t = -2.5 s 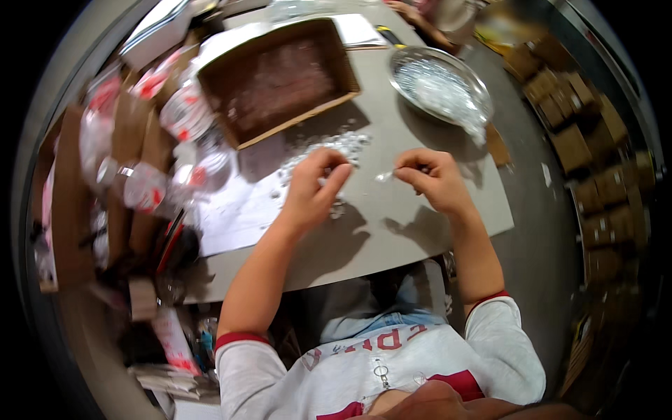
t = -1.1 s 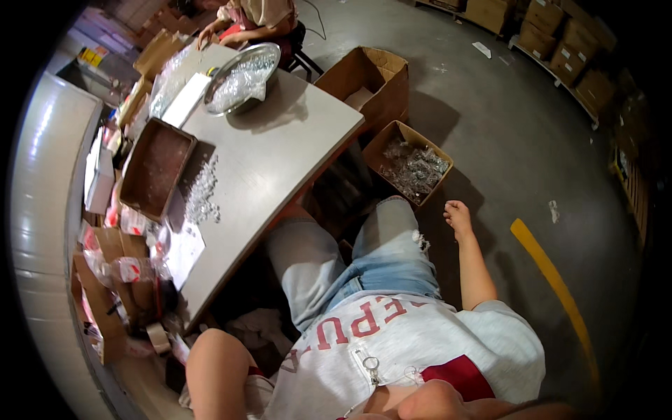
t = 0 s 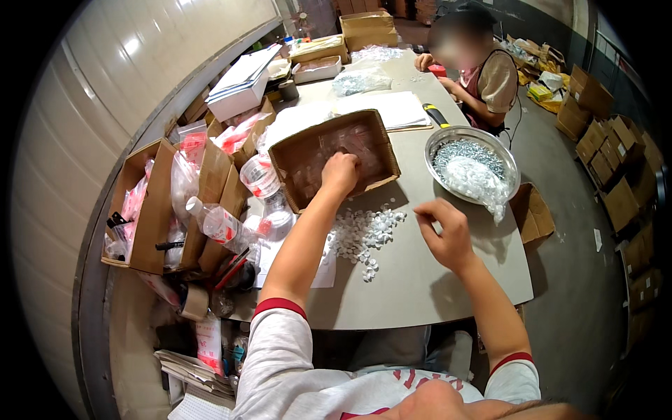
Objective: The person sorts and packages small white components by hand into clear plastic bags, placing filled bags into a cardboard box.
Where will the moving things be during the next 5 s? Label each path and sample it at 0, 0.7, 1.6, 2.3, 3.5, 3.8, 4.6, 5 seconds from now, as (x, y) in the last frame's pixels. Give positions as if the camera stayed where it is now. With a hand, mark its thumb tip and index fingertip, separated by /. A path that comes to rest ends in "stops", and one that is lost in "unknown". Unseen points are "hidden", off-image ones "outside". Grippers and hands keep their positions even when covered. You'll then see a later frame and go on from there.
bunch of clear zip bags with red strips: hidden (360, 223) (374, 223) (365, 233) (365, 243) (365, 243) (347, 270) (347, 270)
left hand: (355, 169)/(354, 165) (353, 234)/(348, 235) (352, 225)/(353, 224) (351, 224)/(353, 224) (365, 239)/(360, 234) (369, 249)/(366, 232) (332, 232)/(330, 221) (333, 189)/(332, 182)
right hand: (423, 217)/(419, 211) (366, 230)/(367, 218) (382, 223)/(383, 222) (380, 226)/(378, 228) (378, 230)/(378, 229) (377, 228)/(377, 226) (355, 251)/(355, 240) (366, 238)/(370, 220)

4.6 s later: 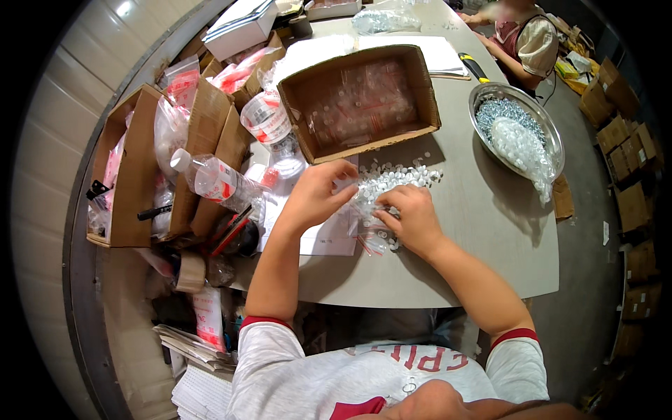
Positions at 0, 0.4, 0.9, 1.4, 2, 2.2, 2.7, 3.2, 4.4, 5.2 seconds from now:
small clear zip bag: hidden hidden hidden (339, 150) (332, 147) (348, 168) (348, 168) (352, 201) (351, 256) (351, 256)
left hand: (353, 189)/(351, 175) (354, 136)/(352, 128) (363, 154)/(354, 146) (342, 136)/(344, 136) (340, 146)/(342, 137) (347, 158)/(349, 150) (341, 154)/(343, 146) (357, 206)/(357, 195) (352, 154)/(349, 142) (333, 130)/(329, 130)
right hand: (379, 213)/(380, 199) (394, 199)/(400, 178) (398, 196)/(403, 179) (400, 194)/(402, 181) (398, 196)/(400, 188) (399, 196)/(401, 188) (398, 196)/(400, 188) (398, 196)/(401, 187) (403, 191)/(406, 187) (411, 184)/(413, 179)

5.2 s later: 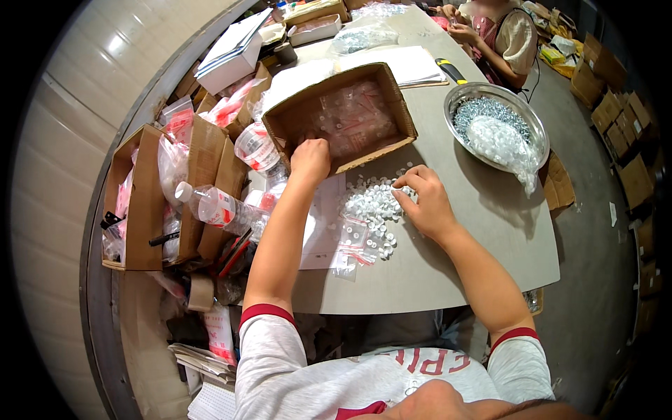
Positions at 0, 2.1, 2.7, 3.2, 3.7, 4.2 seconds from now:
small clear zip bag with white parts: hidden (335, 139) (372, 179) (391, 191) (386, 205) (382, 201)
left hand: (325, 149)/(322, 150) (328, 127)/(324, 131) (372, 180)/(369, 167) (387, 200)/(382, 186) (385, 204)/(390, 193) (378, 188)/(383, 185)
right hand: (398, 193)/(400, 188) (396, 196)/(398, 191) (386, 197)/(387, 187) (404, 186)/(403, 188) (419, 186)/(421, 183) (423, 243)/(423, 238)

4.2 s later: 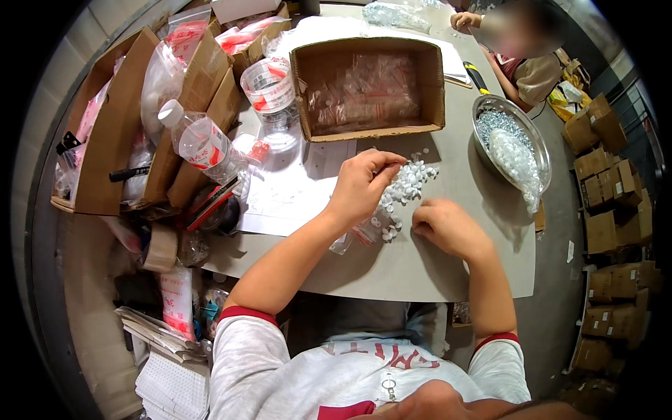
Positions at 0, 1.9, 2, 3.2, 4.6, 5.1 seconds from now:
small clear zip bag with white parts: (395, 181) (417, 202) (417, 202) (411, 198) (414, 222) (422, 211)
left hand: (396, 166)/(398, 164) (424, 215)/(402, 212) (424, 215)/(402, 212) (426, 206)/(405, 207) (432, 245)/(427, 230) (427, 209)/(422, 197)
right hand: (420, 232)/(420, 228) (442, 207)/(441, 198) (443, 207)/(442, 198) (440, 211)/(431, 191) (427, 229)/(424, 214) (433, 212)/(436, 205)

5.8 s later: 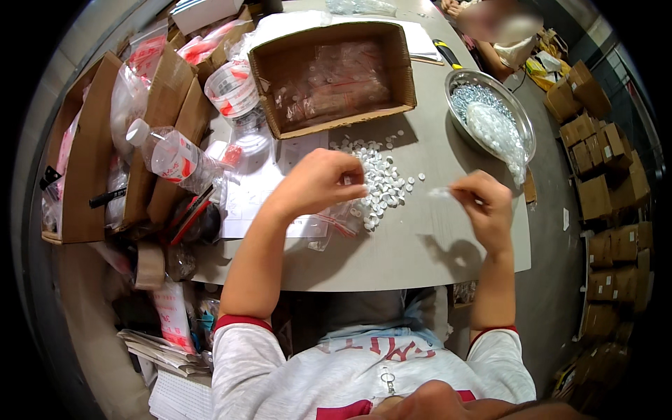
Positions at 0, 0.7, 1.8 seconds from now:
left hand: (362, 191)/(357, 182) (313, 215)/(311, 204) (364, 170)/(359, 171)
right hand: (457, 195)/(457, 189) (503, 260)/(500, 262) (442, 198)/(439, 181)

